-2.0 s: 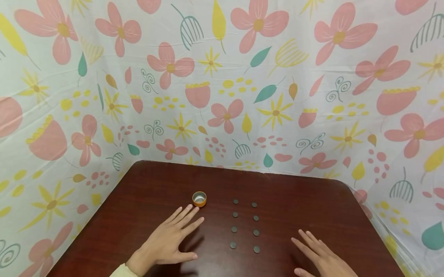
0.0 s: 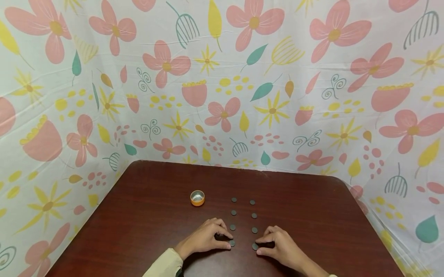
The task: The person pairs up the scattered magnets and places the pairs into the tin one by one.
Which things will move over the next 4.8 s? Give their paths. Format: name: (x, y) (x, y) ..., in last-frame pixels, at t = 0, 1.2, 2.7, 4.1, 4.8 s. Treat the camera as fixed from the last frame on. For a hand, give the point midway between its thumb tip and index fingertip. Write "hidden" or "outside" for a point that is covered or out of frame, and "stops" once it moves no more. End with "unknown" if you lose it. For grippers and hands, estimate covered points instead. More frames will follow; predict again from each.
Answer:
small dark round magnet: (232, 243) (241, 245) stops
small dark round magnet: (255, 246) (248, 245) (241, 244) stops
left hand: (240, 243) (249, 245) (220, 202) (206, 197) (206, 196)
right hand: (262, 247) (255, 246) (251, 244) stops

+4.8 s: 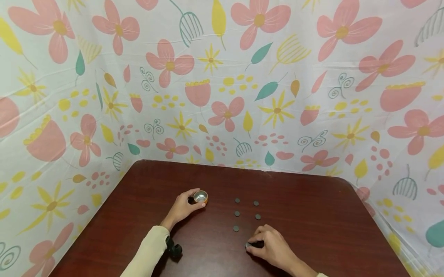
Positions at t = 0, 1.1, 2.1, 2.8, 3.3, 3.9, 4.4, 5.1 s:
small dark round magnet: (248, 245) (250, 242) (228, 204) (205, 194) (199, 195) hidden hidden hidden
small dark round magnet: (248, 245) (250, 242) (228, 204) (205, 194) (199, 195) hidden hidden hidden
left hand: (210, 196) (209, 197) (209, 197) (209, 196) (209, 196) (209, 196) (208, 195) (223, 199)
right hand: (253, 248) (255, 245) (234, 205) (211, 193) (208, 196) (207, 197) (216, 191) (253, 205)

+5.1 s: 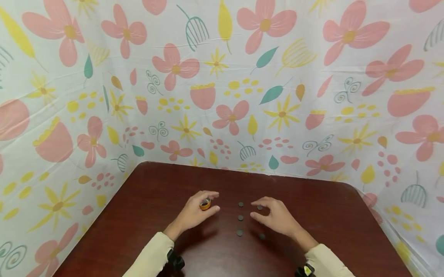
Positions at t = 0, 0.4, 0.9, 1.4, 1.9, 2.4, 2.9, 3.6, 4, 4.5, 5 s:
small dark round magnet: (239, 232) (239, 232) (239, 232) (240, 233) (240, 233) (246, 234) stops
small dark round magnet: (262, 236) (262, 236) (262, 236) (261, 235) (261, 236) (257, 235) (253, 234) (251, 235) stops
left hand: (227, 202) (241, 219) (246, 231) (246, 232) (248, 233) (253, 234) (258, 234) (257, 234) (242, 217) (216, 199) (213, 199)
right hand: (257, 209) (270, 229) (269, 235) (267, 236) (267, 237) (264, 236) (261, 237) (260, 236) (260, 232) (257, 234) (254, 235)

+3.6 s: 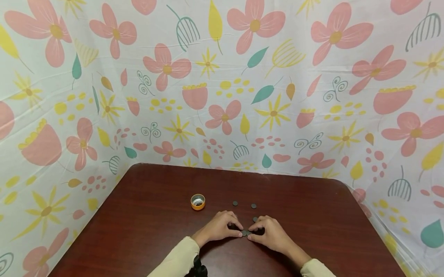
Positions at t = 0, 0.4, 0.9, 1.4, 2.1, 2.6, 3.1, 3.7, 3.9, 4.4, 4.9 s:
small dark round magnet: (245, 233) (244, 233) (244, 233) (243, 233) (244, 233) (246, 230) (248, 229) (244, 220) (239, 214) (223, 202) (205, 194)
small dark round magnet: (245, 233) (244, 233) (244, 233) (243, 233) (244, 233) (246, 230) (248, 229) (244, 220) (239, 214) (223, 202) (205, 194)
left hand: (251, 233) (236, 215) (210, 199) (207, 199) stops
right hand: (254, 234) (254, 230) (251, 232) (248, 233) (249, 234) (252, 232) (254, 231) (250, 222) (245, 216) (229, 203) (211, 196)

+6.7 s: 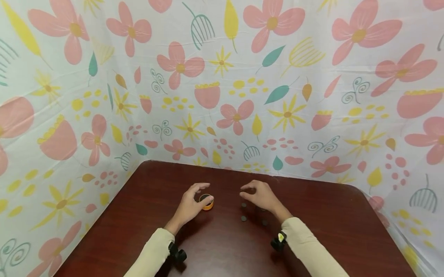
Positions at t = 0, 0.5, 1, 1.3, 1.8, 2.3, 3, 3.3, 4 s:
small dark round magnet: (265, 222) (265, 222) (265, 222) (265, 221) (264, 222) (259, 221) (253, 220) stops
left hand: (219, 192) (249, 212) (250, 216) (250, 217) (250, 219) (254, 220) (258, 221) (258, 220) (241, 204)
right hand: (247, 192) (269, 209) (271, 220) (271, 222) (270, 224) (266, 223) (262, 222) stops

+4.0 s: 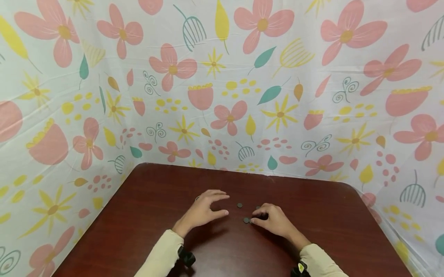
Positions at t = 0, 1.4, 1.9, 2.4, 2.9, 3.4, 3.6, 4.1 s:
small dark round magnet: (246, 220) (246, 220) (247, 219) (250, 218) (247, 214) (236, 206) (230, 202) (213, 198)
small dark round magnet: (246, 220) (246, 220) (247, 219) (250, 218) (247, 214) (236, 206) (230, 202) (213, 198)
left hand: (236, 204) (209, 203) stops
right hand: (258, 218) (252, 222) (253, 220) (257, 219) (253, 214) (242, 208) (237, 204) (219, 199)

